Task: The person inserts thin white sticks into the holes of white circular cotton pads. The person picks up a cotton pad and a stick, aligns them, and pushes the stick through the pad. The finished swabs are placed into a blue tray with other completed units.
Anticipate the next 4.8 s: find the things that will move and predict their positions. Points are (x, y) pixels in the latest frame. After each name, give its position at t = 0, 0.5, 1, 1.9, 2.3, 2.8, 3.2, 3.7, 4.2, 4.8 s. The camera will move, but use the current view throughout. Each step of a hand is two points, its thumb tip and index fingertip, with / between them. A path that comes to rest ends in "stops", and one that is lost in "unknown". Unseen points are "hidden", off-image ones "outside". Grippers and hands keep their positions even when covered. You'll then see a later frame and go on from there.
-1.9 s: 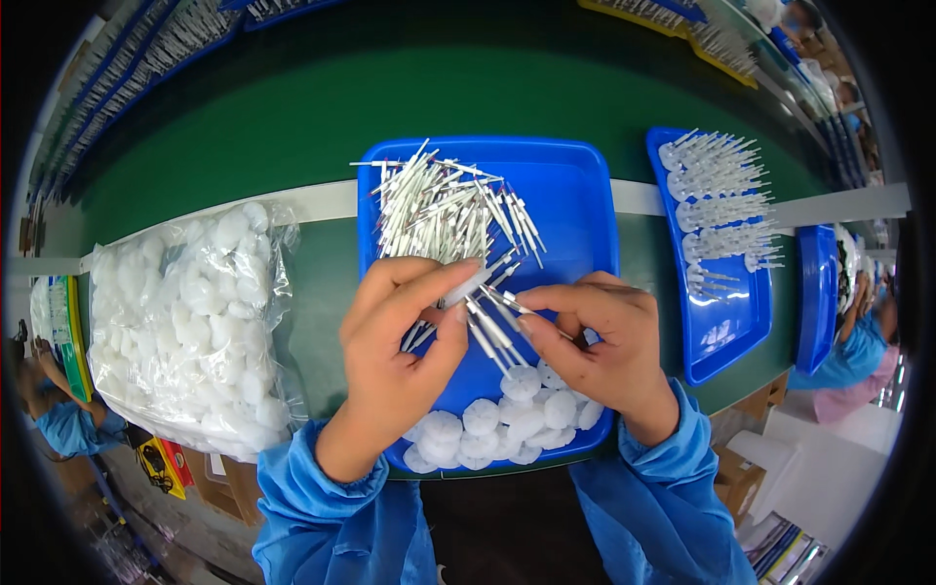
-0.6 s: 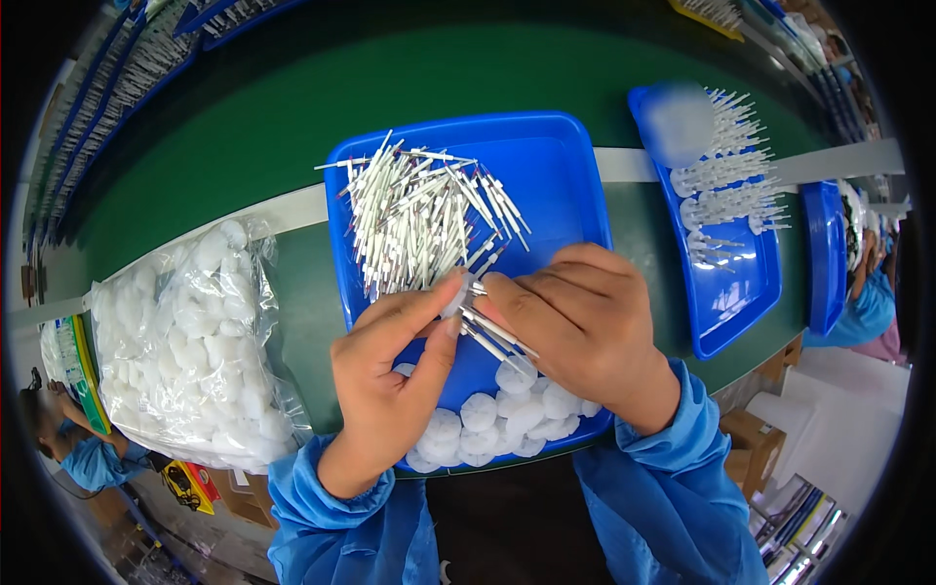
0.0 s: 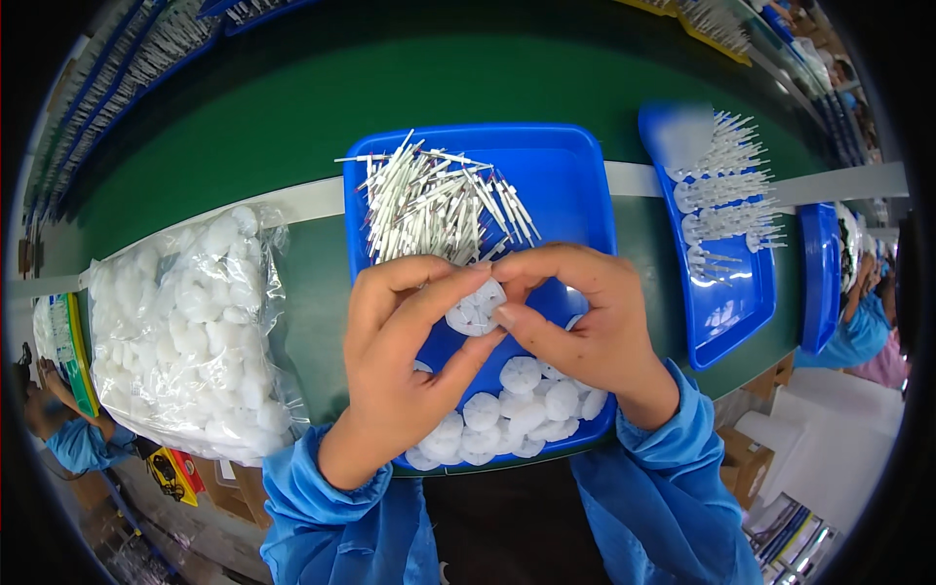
white perforated disc with sticks: (475, 307) (490, 310) (500, 315) (527, 317) (520, 319) (738, 257) (747, 249) (747, 249) hidden hidden
white perforated disc with sticks: (699, 260) (699, 260) (699, 260) (699, 260) (699, 260) (699, 260) (699, 260) (727, 259) (736, 250) (734, 248)
left hand: (483, 333)/(480, 271) (487, 340)/(502, 272) (490, 349)/(506, 270) (496, 323)/(501, 306) (473, 317)/(481, 301) (535, 368)/(575, 336) (490, 374)/(521, 341) (439, 370)/(454, 335) (398, 356)/(407, 323) (407, 405)/(416, 370)
right hand: (504, 317)/(497, 272) (509, 312)/(511, 285) (519, 322)/(516, 294) (546, 322)/(546, 307) (529, 319)/(530, 308) (741, 270)/(743, 269) (703, 285)/(714, 276) (707, 277)/(723, 280) (712, 277)/(719, 265) (511, 300)/(501, 294)

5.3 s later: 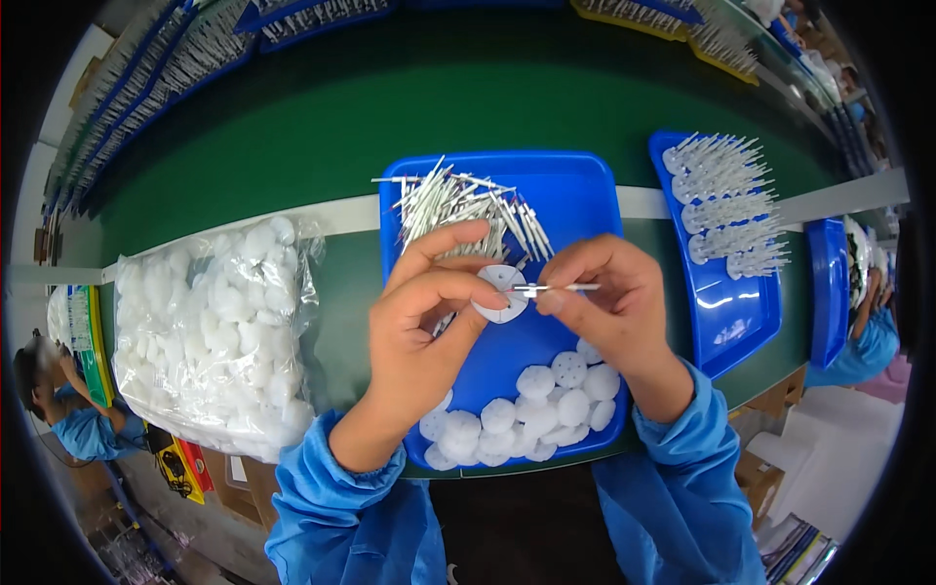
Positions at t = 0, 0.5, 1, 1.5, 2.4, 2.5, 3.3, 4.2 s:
white perforated disc: (500, 292) (484, 281) (486, 289) (485, 300) (517, 327) (517, 327) (482, 312) (473, 286)
thin white stick: (557, 288) (540, 300) (526, 301) (509, 290) hidden hidden (509, 339) (504, 326)
thin white stick: hidden hidden hidden hidden hidden hidden (548, 233) (512, 300)
left hand: (483, 306)/(497, 292) (480, 302)/(482, 241) (481, 308)/(494, 263) (482, 317)/(491, 270) (504, 347)/(505, 336) (504, 347)/(505, 336) (480, 316)/(480, 299) (473, 297)/(475, 264)
right hand: (542, 304)/(551, 282) (530, 309)/(529, 285) (520, 312)/(528, 293) (517, 305)/(522, 286) (529, 342)/(526, 295) (529, 343)/(526, 296) (555, 235)/(562, 230) (517, 316)/(518, 297)

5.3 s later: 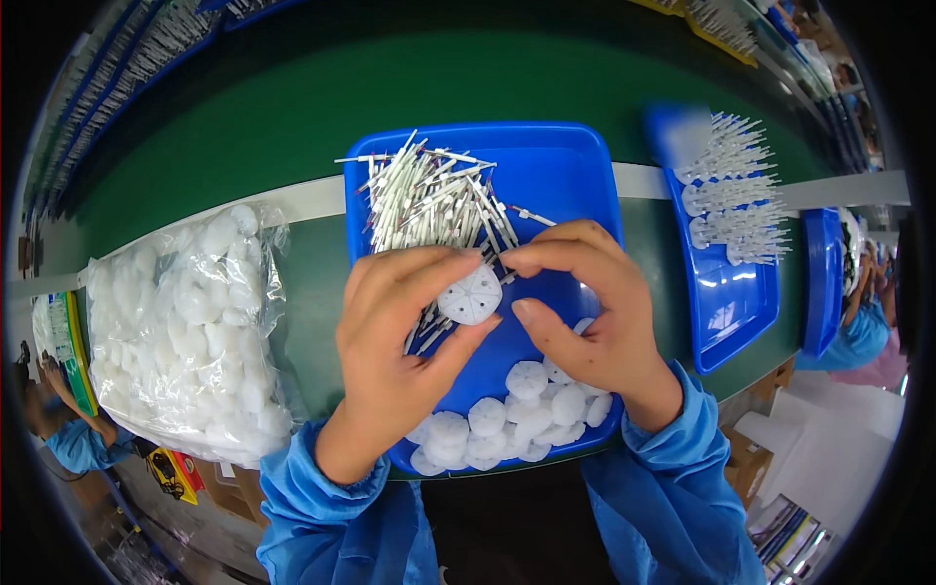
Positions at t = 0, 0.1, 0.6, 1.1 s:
white perforated disc: (469, 294) (481, 298) (498, 317) (504, 322)
left hand: (484, 318)/(476, 261) (481, 319)/(485, 267) (479, 330)/(503, 280) (486, 328)/(511, 290)
right hand: (515, 309)/(511, 260) (509, 319)/(506, 266) (503, 327)/(506, 279) (513, 326)/(516, 289)

